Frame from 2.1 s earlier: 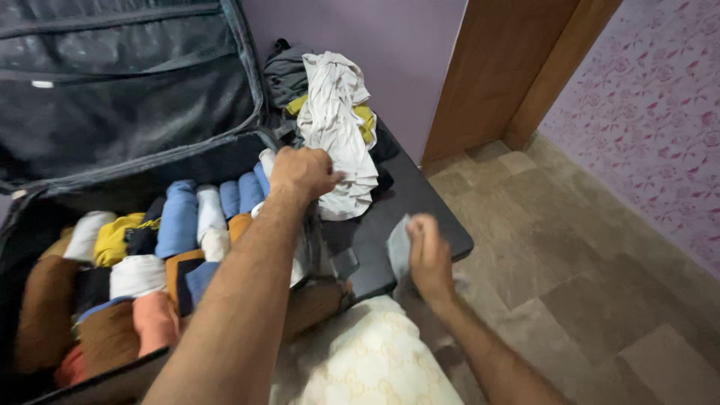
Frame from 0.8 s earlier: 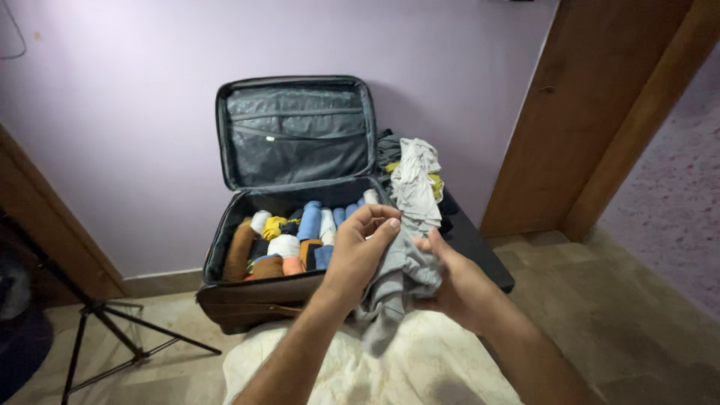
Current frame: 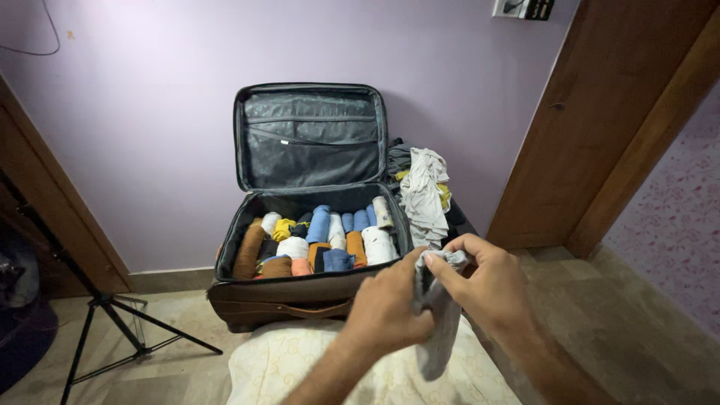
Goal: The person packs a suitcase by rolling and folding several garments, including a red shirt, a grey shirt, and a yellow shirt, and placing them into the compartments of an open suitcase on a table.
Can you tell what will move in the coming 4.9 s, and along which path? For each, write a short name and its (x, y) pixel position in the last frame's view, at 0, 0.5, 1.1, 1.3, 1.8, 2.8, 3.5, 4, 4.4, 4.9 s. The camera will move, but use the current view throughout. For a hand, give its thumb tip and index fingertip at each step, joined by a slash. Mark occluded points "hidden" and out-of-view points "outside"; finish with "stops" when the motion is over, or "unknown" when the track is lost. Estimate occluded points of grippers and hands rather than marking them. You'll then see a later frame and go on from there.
small grey pants: (439, 309) (410, 291) (391, 313) (407, 314) (430, 308) (448, 290) (541, 291) (493, 261) (491, 267) (482, 268)
left hand: (427, 314)/(422, 252) (383, 280)/(384, 271) (375, 260)/(356, 265) (408, 278)/(386, 288) (416, 297)/(431, 277) (414, 290)/(422, 287) (502, 281)/(503, 276) (465, 283)/(469, 263) (473, 319)/(485, 297) (471, 322)/(476, 306)
right hand: (430, 263)/(444, 260) (457, 291)/(464, 276) (423, 286)/(423, 290) (411, 296)/(417, 304) (436, 295)/(426, 292) (500, 236)/(481, 230) (568, 252)/(557, 239) (495, 297)/(492, 286) (491, 312)/(489, 301) (469, 266)/(474, 253)

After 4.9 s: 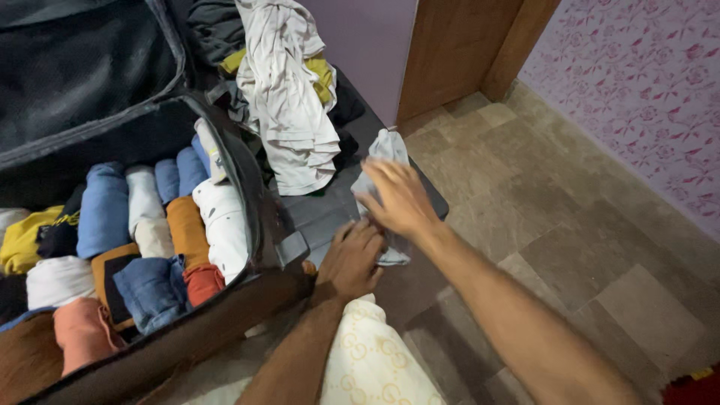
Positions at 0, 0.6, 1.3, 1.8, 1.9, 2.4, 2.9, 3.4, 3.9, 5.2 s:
small grey pants: (380, 191) (380, 197) (384, 194) (370, 200) (368, 200) (367, 199) (371, 207) (370, 209) (368, 213) (353, 219)
left hand: (378, 269)/(380, 248) (373, 262)/(380, 245) (373, 246)/(378, 233) (378, 243)/(374, 231) (376, 240)/(372, 232) (373, 241)/(368, 225) (369, 236)/(364, 224) (365, 230)/(363, 221) (363, 223)/(358, 215) (398, 248)/(397, 213)
right hand: (362, 194)/(367, 169) (388, 181)/(393, 163) (394, 231)/(393, 229) (389, 251)/(385, 233) (390, 245)/(385, 231) (383, 238)/(378, 226) (383, 224)/(377, 219) (380, 244)/(374, 224) (377, 231)/(375, 218) (369, 246)/(357, 211)

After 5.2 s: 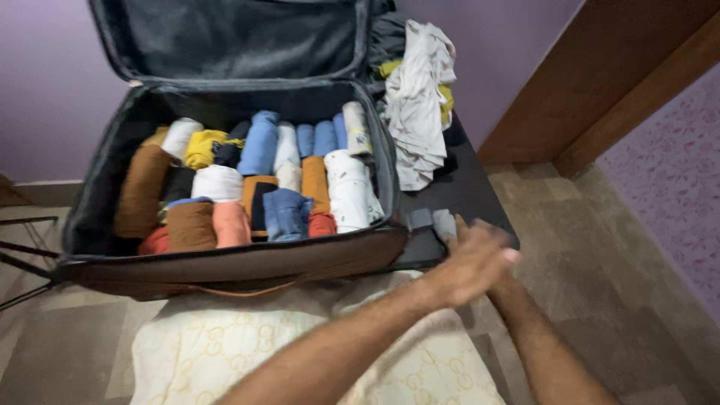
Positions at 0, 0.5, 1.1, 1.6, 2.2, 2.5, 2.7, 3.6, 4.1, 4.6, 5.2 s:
small grey pants: (446, 226) (470, 220) (310, 131) (316, 123) (338, 124) (332, 120) hidden hidden (335, 130) stops
white T-shirt: (419, 101) (419, 101) (419, 101) (419, 101) (419, 101) (419, 101) (419, 101) (419, 101) (419, 101) (426, 104) outside
left hand: (500, 255)/(498, 230) (181, 125)/(146, 92) (124, 146)/(104, 149) (129, 146)/(112, 152) (133, 146)/(114, 152) (138, 148)/(119, 153) (137, 148)/(118, 154) (142, 155)/(114, 157) (138, 156)/(105, 162) (134, 152)/(104, 153) (352, 61)/(345, 28)
right hand: (452, 254)/(452, 221) (473, 211)/(470, 214) (320, 125)/(330, 116) (322, 130)/(335, 113) (303, 149)/(326, 113) (295, 147)/(307, 107) (306, 153)/(321, 118) (299, 103)/(305, 77) (448, 92)/(456, 84) (462, 81)/(461, 85) outside

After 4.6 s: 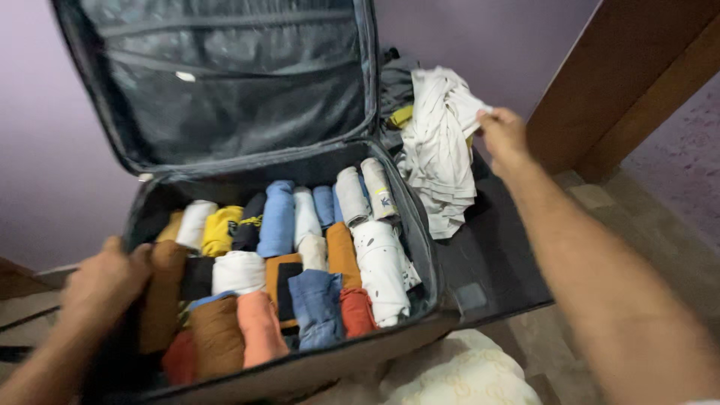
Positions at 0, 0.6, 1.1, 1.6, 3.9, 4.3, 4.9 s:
white T-shirt: (442, 146) outside hidden hidden hidden hidden hidden
left hand: (147, 246)/(117, 250) (379, 166)/(362, 121) unknown

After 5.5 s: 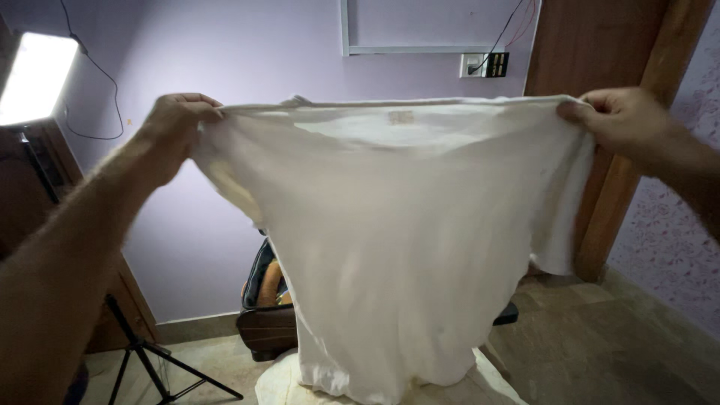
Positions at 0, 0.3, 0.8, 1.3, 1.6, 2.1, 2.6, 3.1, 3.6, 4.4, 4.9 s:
white T-shirt: (394, 236) (387, 237) (350, 277) (382, 318) (393, 394) (392, 379) (391, 377) (388, 387) stops
left hand: (219, 112)/(226, 117) (210, 136)/(197, 146) (195, 186)/(202, 206) (321, 262)/(329, 268) (378, 337)/(393, 333) (388, 308)/(400, 304) (407, 307)/(402, 321) (393, 309)/(387, 325) (298, 210)/(326, 210) (362, 200)/(358, 203) (362, 242)/(366, 210)
right hand: (559, 111)/(567, 121) (590, 123)/(592, 145) (508, 175)/(501, 196) (450, 269)/(442, 270) (412, 338)/(400, 333) (404, 316)/(397, 311) (396, 315)/(401, 303) (392, 320)/(395, 311) (447, 213)/(408, 216) (388, 229)/(402, 215) (396, 258)/(392, 225)

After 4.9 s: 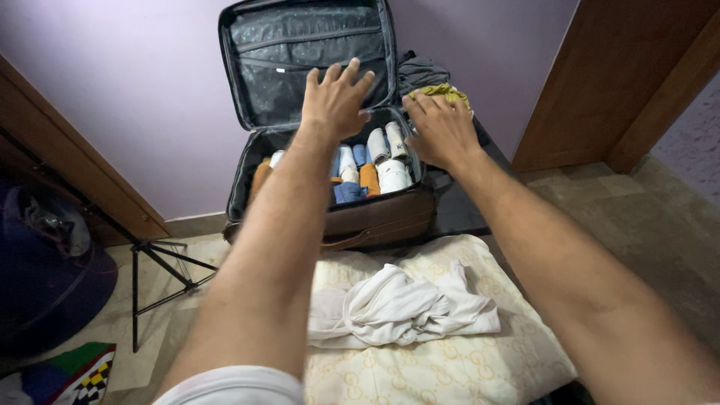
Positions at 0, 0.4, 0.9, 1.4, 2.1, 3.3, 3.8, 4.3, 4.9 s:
white T-shirt: (399, 308) (399, 308) (392, 318) (391, 326) (453, 256) outside outside (477, 28) (478, 51)
left hand: (366, 121)/(370, 72) (359, 199)/(371, 194) (347, 334)/(375, 308) (371, 329)/(380, 314) (435, 217)/(459, 171) outside outside outside (417, 71)/(417, 72)
right hand: (411, 142)/(408, 94) (381, 237)/(386, 233) (370, 356)/(364, 330) (386, 344)/(392, 326) (488, 136)/(471, 147) outside outside outside outside

